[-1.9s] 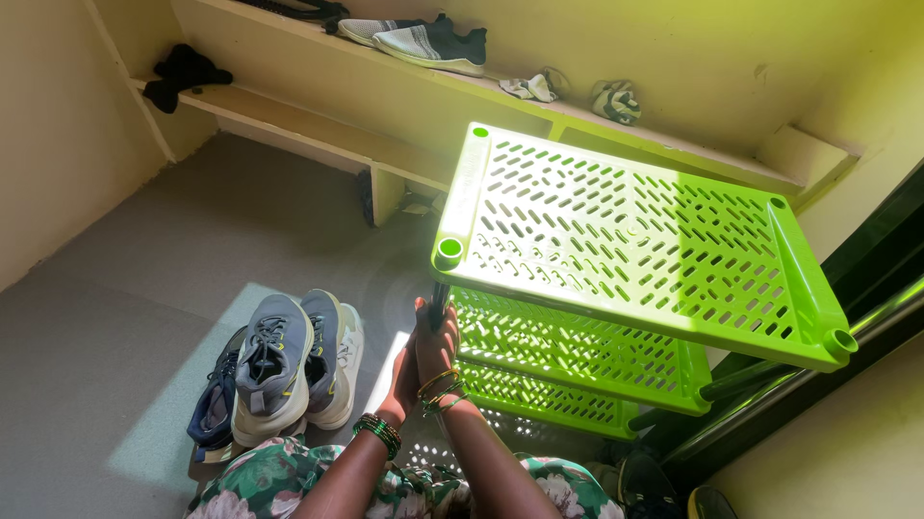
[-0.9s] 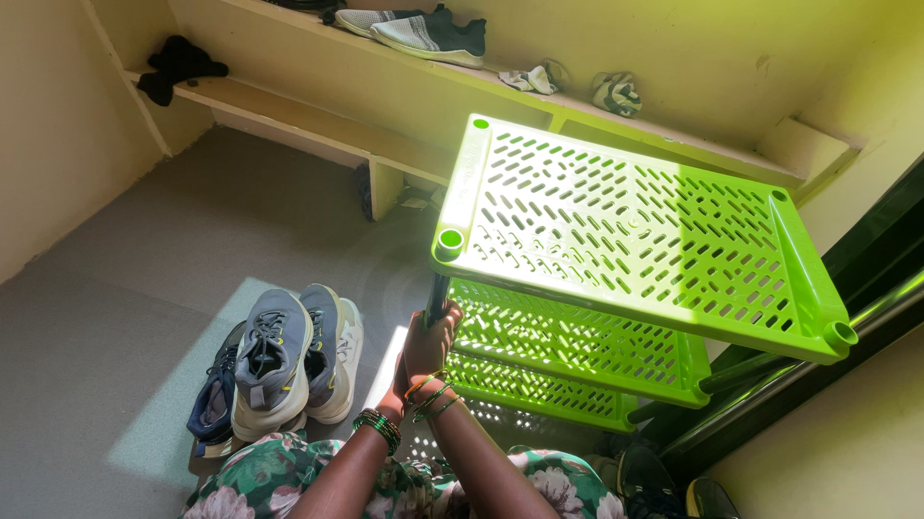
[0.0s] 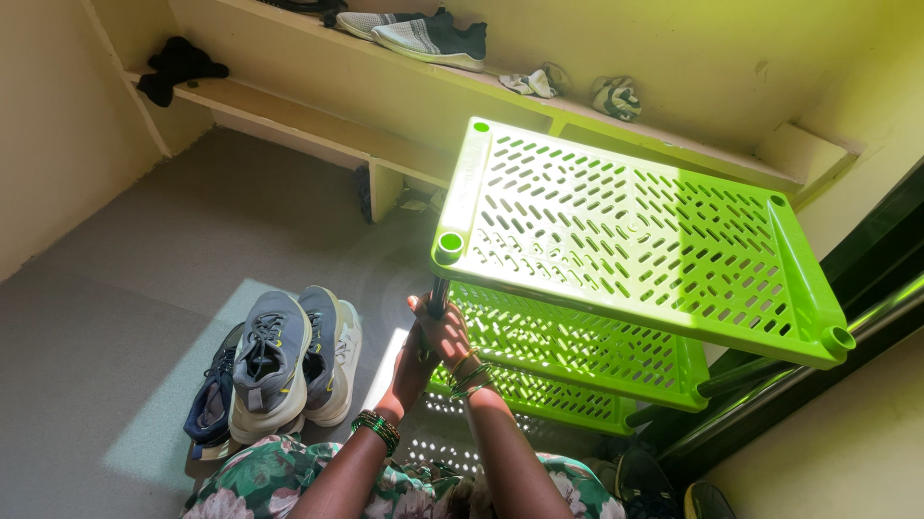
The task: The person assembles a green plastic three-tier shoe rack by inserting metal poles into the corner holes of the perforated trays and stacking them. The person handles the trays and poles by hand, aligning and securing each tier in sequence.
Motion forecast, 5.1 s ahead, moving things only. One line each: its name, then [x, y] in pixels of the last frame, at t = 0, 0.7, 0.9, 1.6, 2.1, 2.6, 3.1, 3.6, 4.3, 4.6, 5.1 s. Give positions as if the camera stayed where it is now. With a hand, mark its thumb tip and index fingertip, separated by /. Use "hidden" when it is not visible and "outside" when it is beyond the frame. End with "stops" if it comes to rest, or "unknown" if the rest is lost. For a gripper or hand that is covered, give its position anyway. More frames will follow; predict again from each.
left hand: [442, 350]/[424, 314] [439, 347]/[423, 309] [447, 346]/[430, 309] [438, 343]/[432, 316] [442, 352]/[428, 312] [429, 348]/[420, 313] [444, 351]/[426, 312] [427, 340]/[428, 320] [442, 348]/[425, 310] [414, 322]/[437, 324] [443, 350]/[425, 309]

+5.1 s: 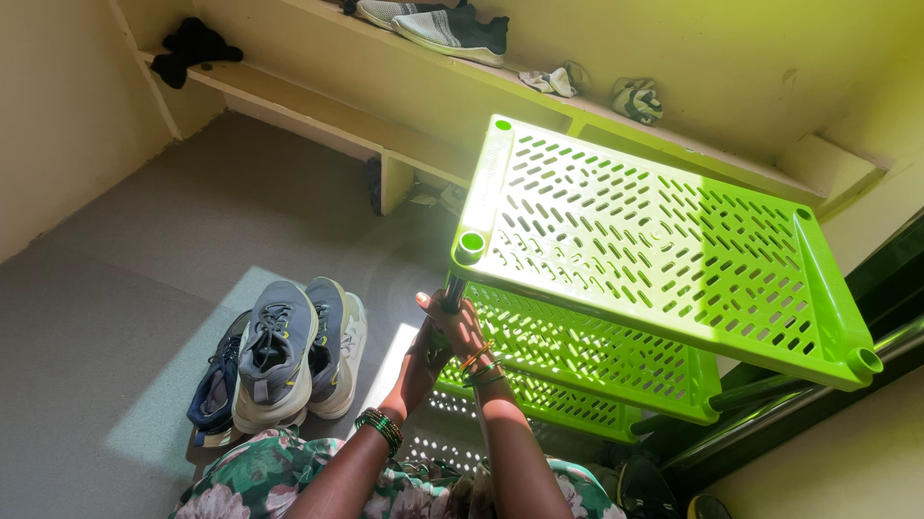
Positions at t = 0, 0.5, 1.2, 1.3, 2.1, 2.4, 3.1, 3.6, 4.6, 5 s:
green plastic three-tier shoe rack: [632, 277] [632, 277] [632, 277] [632, 277] [631, 274] [629, 278] [602, 270] [590, 267] [598, 268] [585, 262]
metal rack pole: [455, 294] [450, 295] [455, 294] [457, 294] [445, 304] [444, 304] [418, 300] [407, 295] [417, 297] [403, 289]
metal rack pole: [755, 389] [755, 389] [755, 389] [755, 389] [755, 389] [761, 393] [733, 380] [723, 379] [731, 377] [720, 377]
left hand: [452, 350]/[435, 308] [423, 326]/[441, 321] [450, 349]/[437, 309] [451, 348]/[441, 313] [447, 345]/[441, 309] [456, 341]/[446, 316] [430, 337]/[423, 314] [412, 327]/[411, 309] [417, 345]/[419, 317] [406, 338]/[405, 306]
right hand: [422, 298]/[436, 318] [429, 302]/[445, 302] [422, 302]/[427, 307] [421, 303]/[424, 307] [446, 355]/[469, 297] [517, 363]/[489, 317] [497, 357]/[462, 320] [485, 356]/[452, 323] [492, 371]/[473, 324] [524, 364]/[509, 324]

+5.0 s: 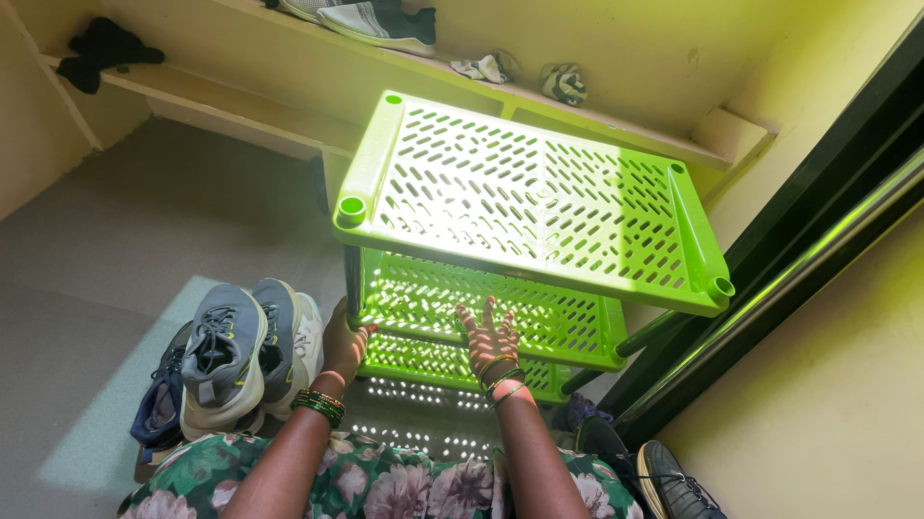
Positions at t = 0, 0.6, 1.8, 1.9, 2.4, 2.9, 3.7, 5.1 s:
green plastic three-tier shoe rack: [524, 238] [509, 235] [474, 228] [472, 229] [479, 232] stops
metal rack pole: [354, 281] [336, 274] [301, 264] [299, 264] [313, 262] [319, 258] [326, 258] [323, 271]
metal rack pole: [650, 332] [638, 332] [606, 328] [605, 329] [608, 339] [604, 325] [604, 332] [599, 337]
left hand: [361, 329]/[358, 298] [348, 321]/[344, 313] [420, 335]/[418, 335] [424, 334]/[423, 334] [453, 346]/[451, 343] [513, 360]/[499, 341] [475, 346]/[494, 333] [535, 383]/[557, 356]
right hand: [477, 341]/[460, 304] [455, 328]/[431, 304] [441, 345]/[427, 320] [452, 350]/[435, 322] [501, 374]/[478, 341] [542, 381]/[534, 349] [547, 363]/[533, 343] [608, 360]/[608, 348]

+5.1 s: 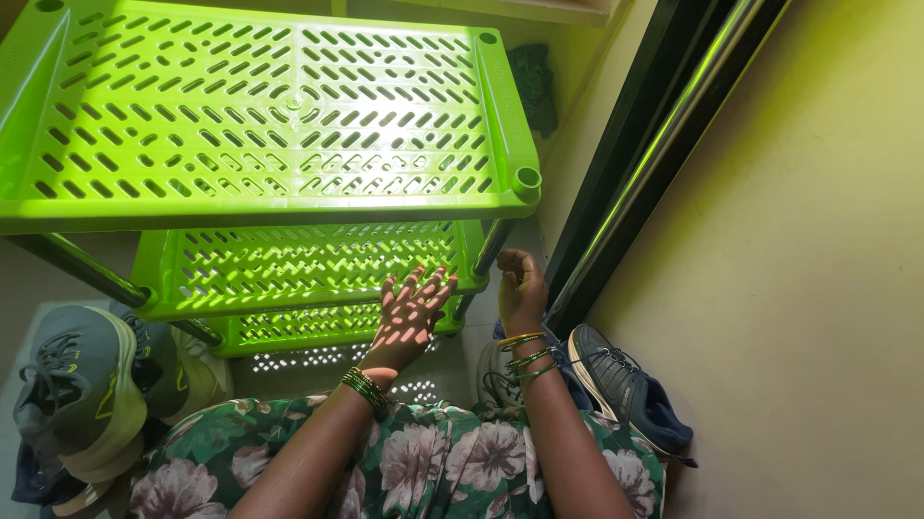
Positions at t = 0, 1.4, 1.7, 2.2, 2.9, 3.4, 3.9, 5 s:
left hand: [438, 314]/[453, 281] [409, 317]/[439, 285] [407, 321]/[438, 287] [405, 320]/[441, 286] [428, 322]/[440, 285] [426, 324]/[440, 285] [411, 319]/[436, 284] [442, 332]/[463, 303]
right hand: [507, 268]/[504, 257] [473, 247]/[484, 250] [494, 258]/[492, 260] [468, 257]/[484, 270] [470, 259]/[490, 258] [467, 253]/[483, 271] [490, 260]/[493, 259] [478, 262]/[489, 261]

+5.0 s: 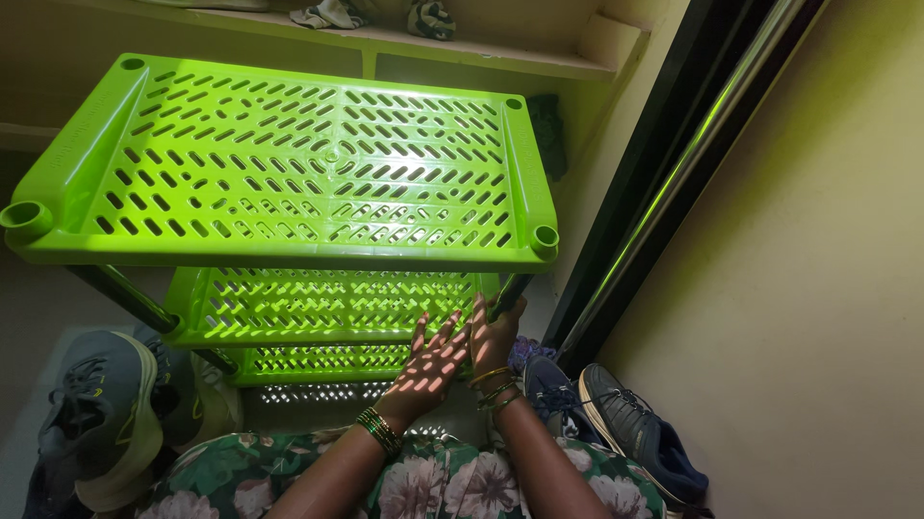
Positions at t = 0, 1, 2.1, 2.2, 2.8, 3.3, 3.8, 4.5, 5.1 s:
right hand: [488, 295]/[499, 294] [480, 298]/[503, 293] [482, 307]/[504, 310] [484, 310]/[510, 306] [494, 322]/[500, 299] [480, 292]/[487, 295] [484, 292]/[490, 300] [474, 299]/[489, 302] [470, 311]/[498, 294]

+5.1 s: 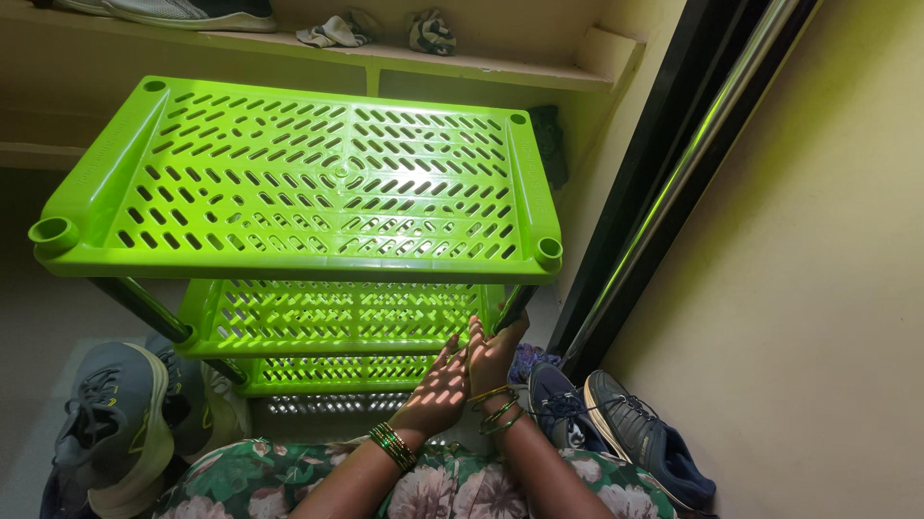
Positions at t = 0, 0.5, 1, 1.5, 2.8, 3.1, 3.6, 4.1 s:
right hand: [476, 322]/[505, 305] [489, 301]/[494, 316] [489, 310]/[518, 300] [493, 297]/[498, 311] [488, 303]/[505, 297] [490, 301]/[499, 299] [491, 301]/[500, 296] [489, 315]/[517, 313]

